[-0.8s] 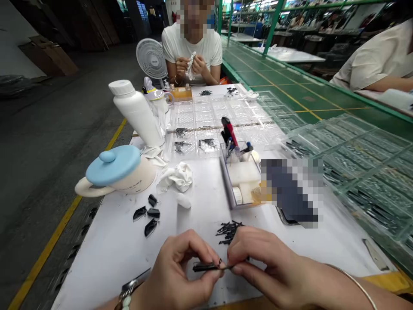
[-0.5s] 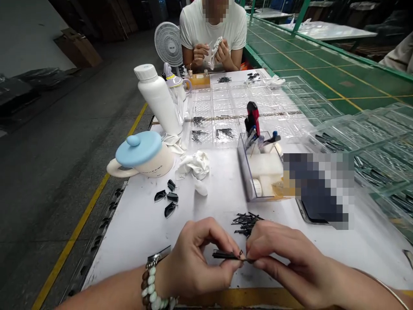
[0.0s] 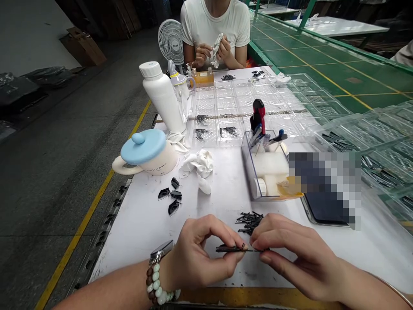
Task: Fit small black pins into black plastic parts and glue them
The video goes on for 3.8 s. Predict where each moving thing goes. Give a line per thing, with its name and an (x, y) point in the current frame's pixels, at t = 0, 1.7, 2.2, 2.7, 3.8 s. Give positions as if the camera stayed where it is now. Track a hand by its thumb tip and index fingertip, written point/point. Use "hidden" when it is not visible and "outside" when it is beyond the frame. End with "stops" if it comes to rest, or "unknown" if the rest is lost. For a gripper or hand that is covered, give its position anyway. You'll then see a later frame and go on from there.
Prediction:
black plastic part: (231, 249) (244, 239) (245, 241) stops
left hand: (241, 255)/(233, 251) (255, 251)/(246, 233) (253, 253)/(245, 235) (251, 253)/(247, 235) (241, 246)/(251, 243)

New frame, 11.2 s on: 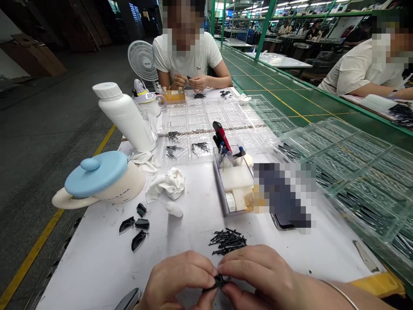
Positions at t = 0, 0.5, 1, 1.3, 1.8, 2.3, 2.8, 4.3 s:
black plastic part: (218, 282) (216, 287) (218, 288) (218, 287) (217, 289) (217, 294) (216, 290) (215, 281)
left hand: (208, 281)/(217, 290) (211, 287)/(219, 291) (218, 295)/(219, 297) (217, 294)/(220, 297) (212, 297)/(216, 297) (211, 297)/(220, 306) (209, 297)/(217, 297) (208, 285)/(220, 294)
right hand: (231, 287)/(220, 275) (234, 286)/(221, 281) (233, 288)/(221, 284) (234, 287)/(222, 284) (234, 292)/(222, 291) (229, 300)/(219, 295) (228, 292)/(219, 289) (224, 288)/(216, 280)

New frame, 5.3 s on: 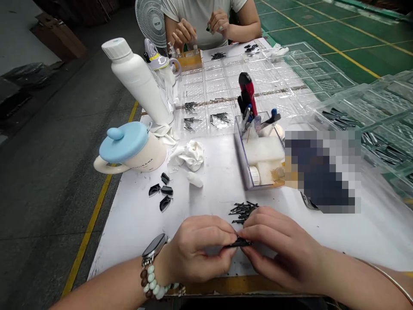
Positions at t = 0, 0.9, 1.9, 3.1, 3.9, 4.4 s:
left hand: (232, 245)/(241, 249) (235, 257)/(247, 256) (221, 238)/(235, 243) (221, 242)/(238, 247) (236, 250)/(248, 257) (231, 249)/(244, 257)
right hand: (249, 248)/(239, 244) (249, 255)/(241, 254) (342, 172)/(323, 167) (315, 232)/(301, 238) (256, 249)/(245, 241) (309, 237)/(295, 224)

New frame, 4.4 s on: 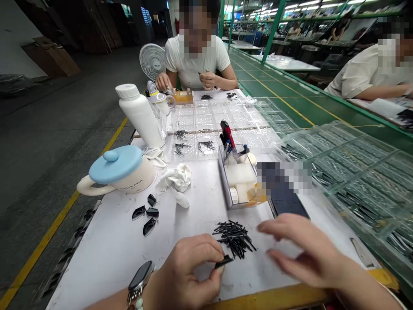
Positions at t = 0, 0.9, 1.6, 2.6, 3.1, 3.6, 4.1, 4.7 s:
black plastic part: (223, 262) (216, 258) (217, 256) (218, 257) (212, 252) (206, 247) (212, 257) (212, 255)
left hand: (216, 267)/(226, 271) (210, 261)/(216, 265) stops
right hand: (277, 248)/(265, 236) (317, 234)/(311, 226) (313, 236)/(306, 227) (270, 199)/(288, 182) (275, 193)/(284, 180) (220, 254)/(209, 246) (226, 257)/(213, 254) (227, 256)/(214, 253)

